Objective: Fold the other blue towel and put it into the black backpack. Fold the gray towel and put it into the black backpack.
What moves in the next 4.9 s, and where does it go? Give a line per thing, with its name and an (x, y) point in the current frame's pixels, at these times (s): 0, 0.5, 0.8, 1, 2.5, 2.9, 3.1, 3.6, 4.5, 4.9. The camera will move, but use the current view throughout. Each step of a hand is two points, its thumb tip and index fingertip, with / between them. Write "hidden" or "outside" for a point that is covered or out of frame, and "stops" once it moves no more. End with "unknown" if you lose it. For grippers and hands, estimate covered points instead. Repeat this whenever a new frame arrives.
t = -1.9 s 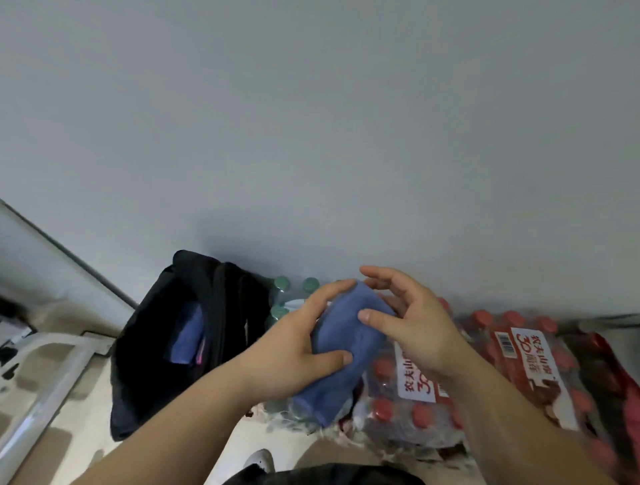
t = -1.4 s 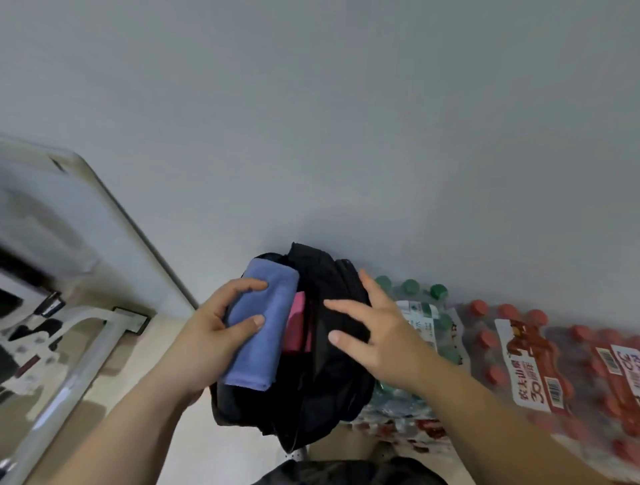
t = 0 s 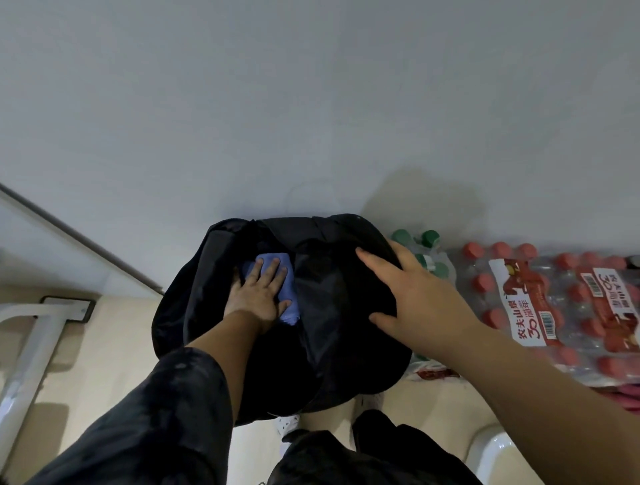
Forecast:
folded blue towel: (279, 287) (287, 303) stops
gray towel: hidden hidden outside outside outside outside (586, 394) (555, 403) (510, 313) (512, 310)
left hand: (289, 297)/(283, 264) (297, 291)/(288, 287) (485, 298)/(458, 270) (616, 332)/(578, 296) outside outside outside (512, 387)/(518, 400) (561, 332)/(521, 292) (563, 318)/(519, 265)
right hand: (368, 313)/(357, 243) (377, 317)/(366, 264) (485, 331)/(468, 283) (596, 342)/(578, 305) outside outside outside outside (609, 336)/(601, 290) (608, 320)/(607, 271)

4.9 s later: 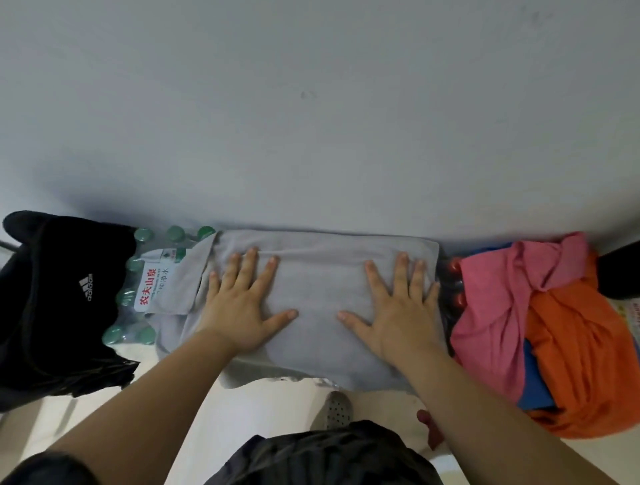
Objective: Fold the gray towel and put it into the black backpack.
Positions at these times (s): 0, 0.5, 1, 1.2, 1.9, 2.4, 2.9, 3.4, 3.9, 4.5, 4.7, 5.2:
gray towel: (312, 305) (301, 306) (287, 303) (276, 308) (260, 321) (246, 316) (294, 314) (316, 308) (332, 306) (343, 312) (343, 314) (344, 304)
left hand: (292, 308)/(272, 256) (177, 317)/(157, 293) (149, 273)/(147, 287) (157, 278)/(156, 291) (135, 308)/(127, 308) (114, 329)/(101, 332) (242, 329)/(237, 322) (298, 350)/(308, 332) (377, 338)/(382, 322) (303, 323)/(307, 319) (264, 342)/(248, 347) (250, 368)/(230, 381)
right hand: (341, 310)/(373, 259) (298, 315)/(310, 266) (215, 301)/(218, 275) (140, 286)/(129, 249) (174, 246)/(170, 231) (166, 236)/(156, 220) (276, 196)/(268, 192) (307, 255)/(310, 245) (368, 253)/(377, 236) (345, 281)/(357, 247) (285, 292)/(291, 265) (259, 267)/(271, 241)

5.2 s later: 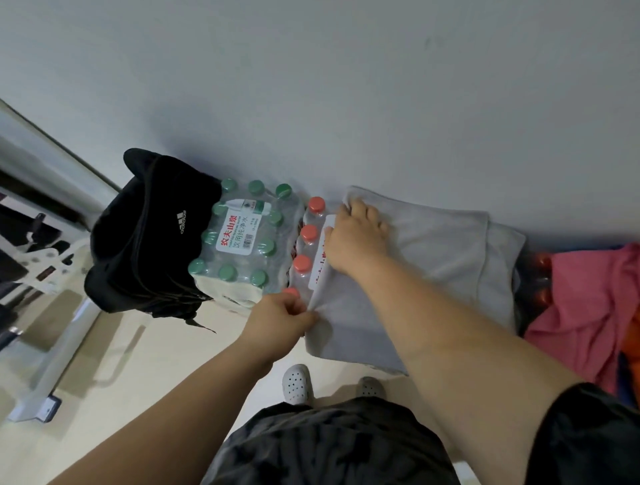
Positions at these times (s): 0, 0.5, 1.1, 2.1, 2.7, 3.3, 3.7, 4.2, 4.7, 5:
gray towel: (410, 280) (330, 262) (274, 255) (287, 255) (299, 260) (308, 261) (307, 263) (287, 281) (302, 289) (295, 287)
left hand: (313, 318)/(295, 325) (223, 282)/(220, 280) (208, 268)/(203, 265) (299, 313)/(292, 316) (345, 327)/(340, 329) (359, 334)/(367, 329) (270, 267)/(261, 232) (243, 322)/(243, 287) (251, 238)/(259, 225) (242, 236)/(240, 232)
right hand: (332, 229)/(346, 206) (250, 210)/(272, 183) (280, 215)/(289, 203) (333, 230)/(336, 210) (380, 233)/(377, 225) (376, 250)/(384, 238) (321, 269)/(347, 227) (302, 324)/(333, 278) (363, 261)/(374, 252) (361, 262)/(372, 265)

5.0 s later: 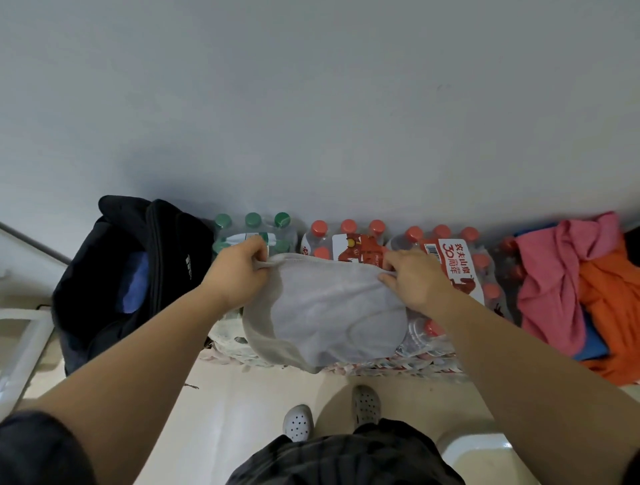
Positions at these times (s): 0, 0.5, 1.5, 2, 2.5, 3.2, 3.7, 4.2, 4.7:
gray towel: (325, 308) (322, 331) (300, 329) (313, 280) (313, 257) (310, 270) (311, 269) (311, 270) (300, 270)
left hand: (261, 269)/(261, 266) (251, 291)/(244, 284) (220, 262)/(218, 267) (243, 216)/(241, 220) (238, 219)/(240, 221) (243, 298)/(230, 300) (291, 277)/(275, 239) (276, 272)/(266, 243) (262, 279)/(259, 250)
right hand: (378, 272)/(389, 273) (417, 309)/(424, 299) (398, 274)/(393, 278) (384, 221)/(382, 224) (391, 219)/(392, 224) (375, 307)/(385, 298) (332, 268)/(345, 231) (339, 261)/(356, 224) (304, 273)/(313, 235)

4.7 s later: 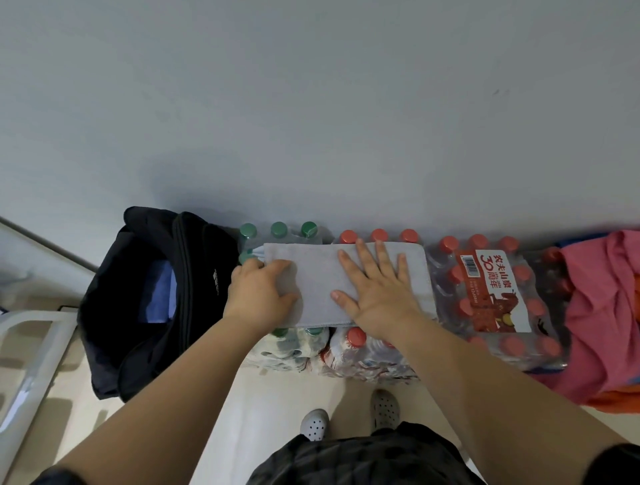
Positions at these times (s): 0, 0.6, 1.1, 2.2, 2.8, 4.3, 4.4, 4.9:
gray towel: (330, 284) (329, 284) (325, 282) (390, 281) (386, 282) (387, 275) (384, 260) (393, 267)
left hand: (290, 293)/(286, 262) (281, 286)/(289, 253) (273, 277)/(270, 226) (415, 273)/(401, 240) (422, 279)/(404, 242) (369, 268)/(359, 253) (370, 248)/(356, 240) (389, 308)/(376, 260)
right hand: (335, 288)/(343, 247) (334, 290)/(343, 250) (320, 288)/(325, 251) (413, 276)/(406, 293) (419, 257)/(406, 245) (399, 276)/(386, 239) (399, 259)/(395, 229) (419, 306)/(405, 259)

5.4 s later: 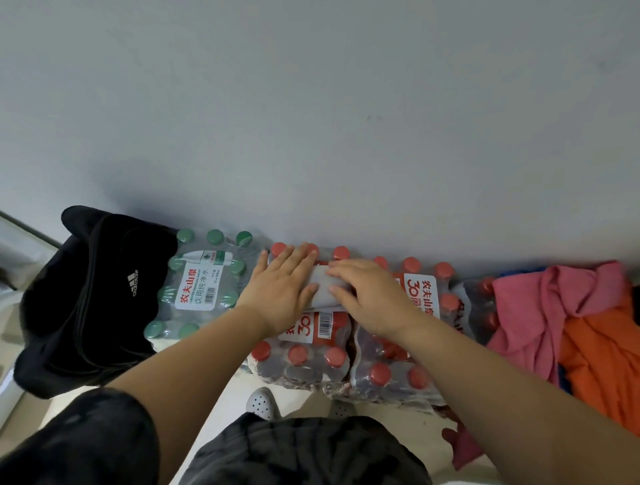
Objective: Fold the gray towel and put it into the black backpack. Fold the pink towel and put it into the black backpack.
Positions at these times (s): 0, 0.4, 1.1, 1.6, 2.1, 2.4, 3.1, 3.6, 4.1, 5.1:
gray towel: (323, 287) (321, 291) outside (27, 311) (112, 276) (104, 276) (99, 272) (80, 269) outside hidden
left hand: (316, 282)/(313, 249) (316, 296)/(320, 253) (50, 305)/(45, 247) (44, 309)/(63, 284) (117, 278)/(127, 262) (107, 280)/(117, 254) (106, 287)/(121, 260) (102, 289)/(112, 261) (88, 266)/(99, 231) (511, 349)/(492, 349)
right hand: (329, 285)/(326, 263) (320, 307)/(324, 264) (76, 276)/(82, 230) (50, 313)/(60, 265) (82, 315)/(94, 258) (85, 312)/(101, 256) (93, 312)/(112, 255) (75, 300)/(103, 261) (141, 310)/(152, 261) (538, 378)/(526, 344)

